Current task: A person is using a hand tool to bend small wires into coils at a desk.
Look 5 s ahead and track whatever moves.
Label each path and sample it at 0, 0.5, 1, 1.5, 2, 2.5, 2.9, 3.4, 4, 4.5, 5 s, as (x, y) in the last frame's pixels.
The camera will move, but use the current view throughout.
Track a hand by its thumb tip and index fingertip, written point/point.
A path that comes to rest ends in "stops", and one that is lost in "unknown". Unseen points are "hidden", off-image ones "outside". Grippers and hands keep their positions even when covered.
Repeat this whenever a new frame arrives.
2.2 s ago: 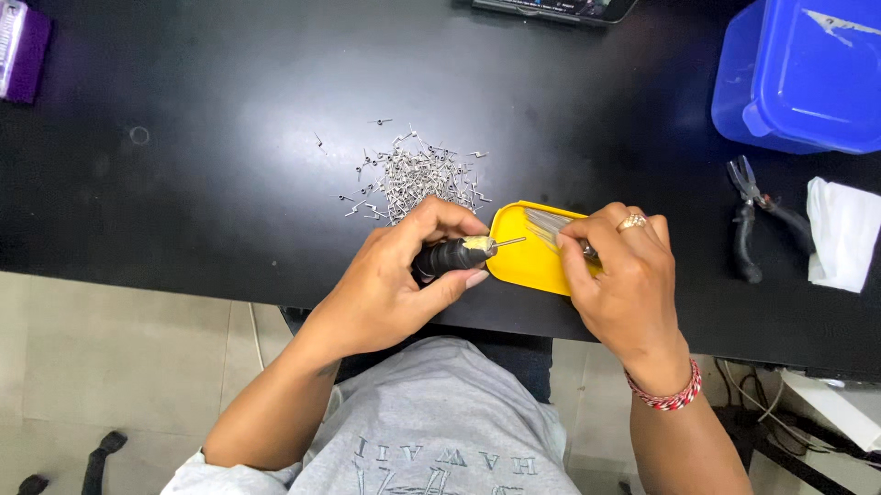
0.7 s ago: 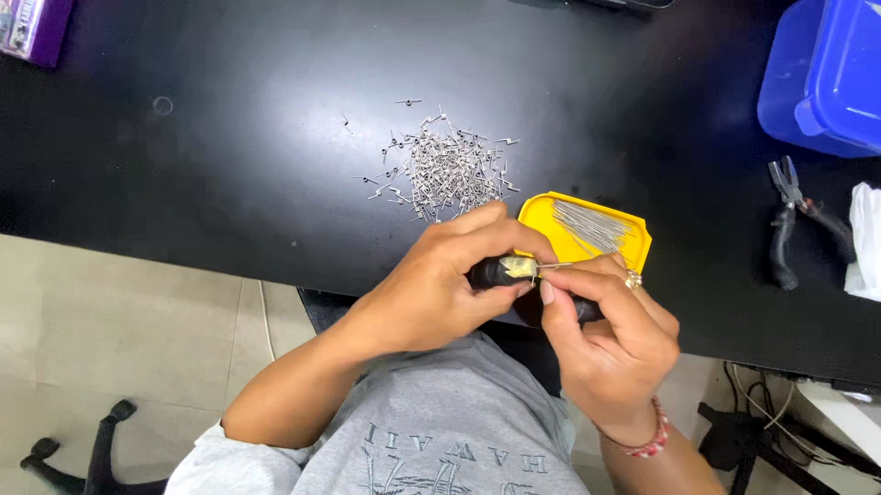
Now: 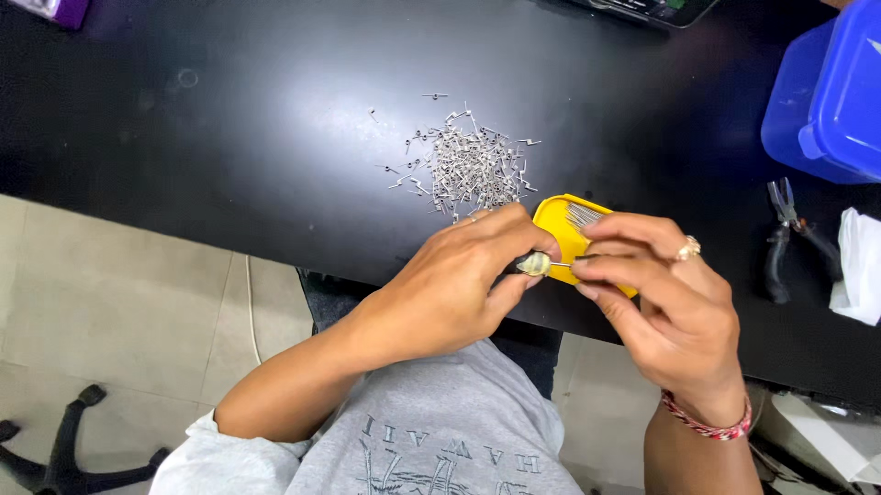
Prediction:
black mandrel tool with yellow tip: (520, 264) (524, 269) (525, 274) (531, 270) (526, 254) (534, 255) (530, 251) (385, 165) (478, 226) (501, 240) (536, 268)
black winding handle: (592, 268) (586, 276) (584, 280) (580, 284) (578, 273) (588, 268) (614, 263) (655, 274) (636, 270) (657, 275) (657, 314)
thin silver wire: (550, 280) (547, 284) (549, 304) (540, 293) (552, 277) (555, 265) (569, 256) hidden hidden hidden hidden
thin silver wire: hidden hidden hidden hidden hidden hidden hidden hidden (591, 243) (596, 251) (588, 294)
left hand: (529, 274)/(553, 260) (527, 280)/(553, 260) (525, 284)/(542, 262) (513, 271)/(564, 267) (509, 259)/(551, 261) (519, 254)/(562, 256) (528, 260)/(535, 239) (408, 185)/(353, 183) (512, 246)/(511, 218) (522, 261)/(536, 225) (546, 286)/(580, 263)
right hand: (582, 279)/(581, 269) (581, 286)/(584, 269) (574, 297)/(597, 269) (614, 262)/(578, 299) (611, 265)/(580, 263) (564, 285)/(593, 243) (600, 276)/(612, 247) (627, 250)/(624, 249) (611, 249)/(616, 245) (625, 252)/(626, 257) (614, 293)/(621, 299)

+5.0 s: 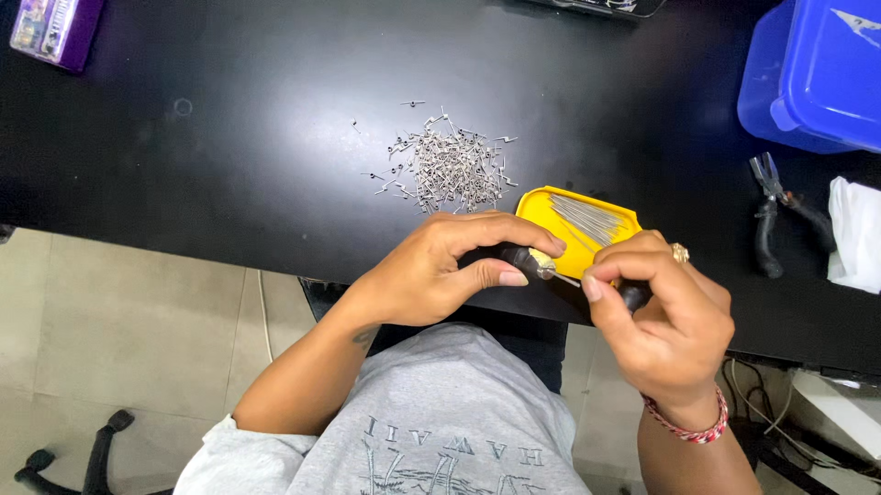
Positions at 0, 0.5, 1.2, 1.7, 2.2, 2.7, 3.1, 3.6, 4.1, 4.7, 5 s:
black mandrel tool with yellow tip: (512, 257) (500, 261) (491, 259) (509, 276) (498, 277) (483, 260) (496, 264) (505, 270) (514, 267) (525, 264) (525, 257)
black winding handle: (633, 293) (604, 307) (633, 307) (599, 325) (593, 319) (595, 269) (588, 269) (563, 273) (561, 269) (564, 266) (570, 257)
thin silver wire: (567, 279) (552, 278) (562, 279) (546, 299) (535, 286) (533, 288) (531, 289) (529, 291) (529, 283) (539, 270) (540, 256)
left hand: (524, 274)/(554, 249) (547, 275)/(547, 264) (508, 282)/(531, 251) (517, 294)/(545, 274) (537, 297)/(546, 263) (495, 274)/(522, 250) (505, 275)/(528, 259) (502, 283)/(522, 260) (495, 266)/(527, 254) (499, 263)/(554, 247) (500, 251)/(529, 245)
right hand: (591, 275)/(599, 281) (564, 283)/(568, 289) (590, 284)/(598, 290) (563, 294)/(562, 300) (551, 284)/(553, 288) (573, 279)/(587, 260) (581, 281)/(582, 262) (562, 294)/(572, 259) (555, 282)/(569, 264) (589, 246)/(588, 313) (557, 271)/(574, 242)

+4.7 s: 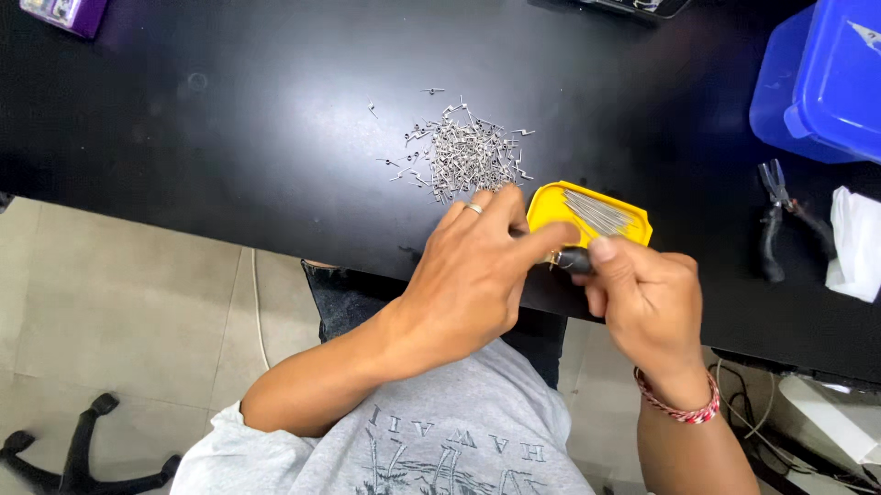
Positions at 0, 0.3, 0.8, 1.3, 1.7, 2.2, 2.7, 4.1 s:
black mandrel tool with yellow tip: (540, 256) (539, 249) (423, 164) (422, 187) (449, 210) (492, 223) (512, 241) (450, 203)
black winding handle: (577, 260) (582, 251) (698, 244) (624, 254) (627, 252) (656, 260) (645, 290) (631, 279)
thin silver wire: hidden hidden (597, 239) (582, 225) (583, 226) (597, 240) (585, 273) (586, 261)
left hand: (513, 254)/(570, 239) (515, 242)/(544, 238) (454, 183)/(414, 169) (453, 195)/(428, 169) (484, 219)/(473, 197) (516, 246)/(526, 207) (560, 268)/(559, 237) (481, 216)/(483, 180)
right hand: (603, 241)/(597, 308) (568, 265)/(587, 237) (671, 245)/(697, 233) (607, 234)/(607, 234) (609, 231)/(610, 235) (624, 242)/(627, 249) (607, 271)/(614, 282) (599, 257)/(597, 264)

